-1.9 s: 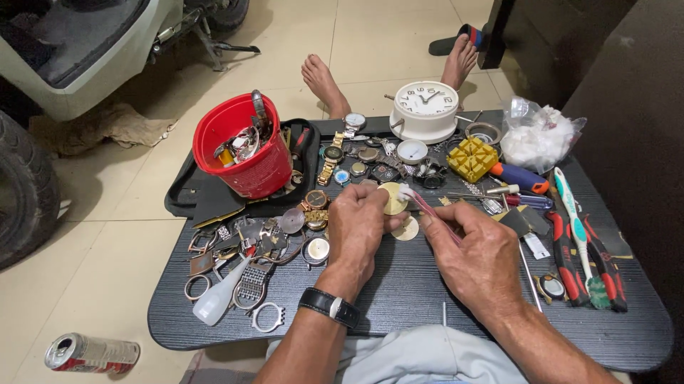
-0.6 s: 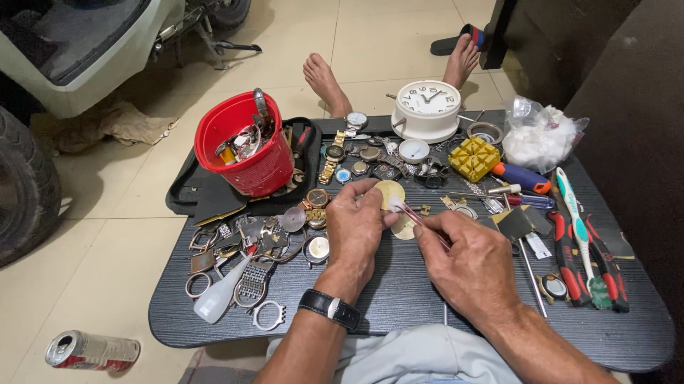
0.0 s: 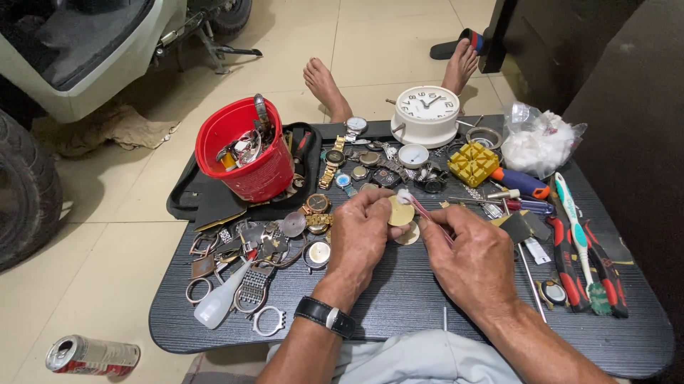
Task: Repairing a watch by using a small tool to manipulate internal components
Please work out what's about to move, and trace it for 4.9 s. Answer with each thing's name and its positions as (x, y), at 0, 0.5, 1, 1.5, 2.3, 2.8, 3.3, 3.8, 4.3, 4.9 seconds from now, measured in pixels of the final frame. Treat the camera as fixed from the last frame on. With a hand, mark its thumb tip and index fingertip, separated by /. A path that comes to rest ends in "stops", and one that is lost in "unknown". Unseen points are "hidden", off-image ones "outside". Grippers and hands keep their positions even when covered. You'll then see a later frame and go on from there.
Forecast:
round gold watch dial: (399, 210) (383, 200) (383, 201) (388, 203) (385, 201) (392, 208) (385, 204) stops
red tweezers with cotton wad tip: (427, 217) (412, 229) (421, 222) (408, 226) (408, 227) (422, 218) (420, 223) (419, 229) stops
left hand: (386, 201)/(399, 196) (373, 206)/(375, 186) (375, 207)/(382, 185) (376, 200)/(384, 183) (379, 207)/(384, 185) (384, 205)/(391, 188) (382, 210)/(380, 187) (394, 202)/(377, 187) (386, 208)/(371, 185) (385, 211)/(378, 184)
right hand: (423, 222)/(427, 223) (412, 236)/(416, 237) (419, 228)/(420, 225) (406, 229)/(405, 227) (411, 236)/(414, 238) (423, 224)/(421, 221) (421, 228)/(418, 227) (414, 232)/(414, 230) (415, 240)/(419, 234) (414, 238)/(416, 230)

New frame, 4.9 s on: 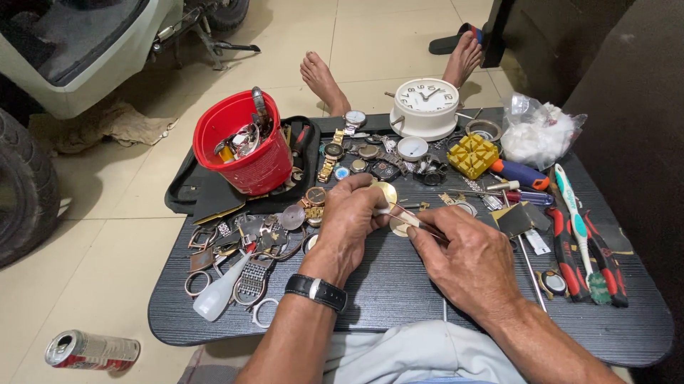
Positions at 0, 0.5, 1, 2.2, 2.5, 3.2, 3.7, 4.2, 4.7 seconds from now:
red tweezers with cotton wad tip: (415, 222) (421, 214) (418, 218) (420, 220) (424, 215) (421, 218) (430, 207) (421, 221) (421, 218)
left hand: (384, 204)/(377, 177) (381, 198)/(382, 181) (388, 201)/(388, 185) (382, 197)/(388, 184) (385, 196)/(388, 186) (383, 200)/(394, 180) (380, 193)/(386, 180) (381, 197)/(386, 176) (384, 184)/(387, 174)
right hand: (413, 231)/(415, 222) (425, 220)/(422, 216) (416, 226)/(418, 228) (417, 228)/(416, 225) (420, 221)/(419, 219) (420, 226)/(419, 222) (429, 219)/(429, 218) (419, 229)/(419, 225) (418, 227)/(420, 222)

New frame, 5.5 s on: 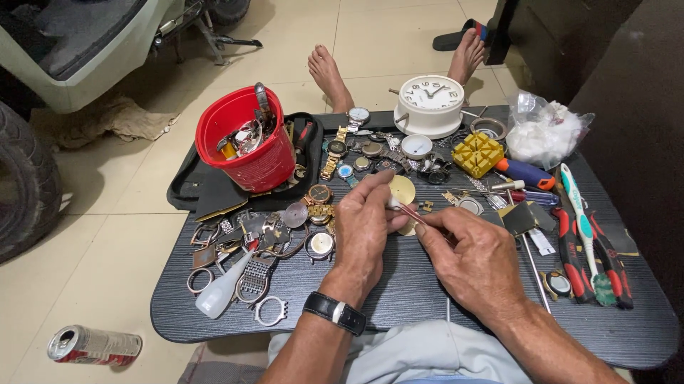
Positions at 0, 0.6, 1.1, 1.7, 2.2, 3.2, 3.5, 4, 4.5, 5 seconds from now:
round gold watch dial: (401, 191) (400, 191) (410, 199) (406, 202) (405, 202) (408, 203) (397, 198) (394, 197) (398, 201) (395, 196)
red tweezers with cotton wad tip: (420, 220) (422, 218) (426, 215) (434, 208) (433, 209) (435, 210) (433, 213) (432, 211) (429, 213) (439, 206)
left hand: (387, 191)/(397, 171) (384, 178)/(399, 171) (391, 177)/(399, 182) (402, 204)/(387, 179) (393, 201)/(394, 178) (395, 203)/(388, 179) (389, 202)/(382, 175) (388, 200)/(388, 181) (391, 195)/(399, 188) (387, 195)/(382, 188)
right hand: (417, 226)/(418, 224) (420, 225)/(421, 225) (426, 218)/(424, 216) (434, 215)/(434, 212) (433, 219)/(436, 219) (435, 216)/(435, 214) (436, 225)/(436, 223) (434, 222)/(435, 220) (431, 223)/(432, 221) (437, 217)/(441, 212)

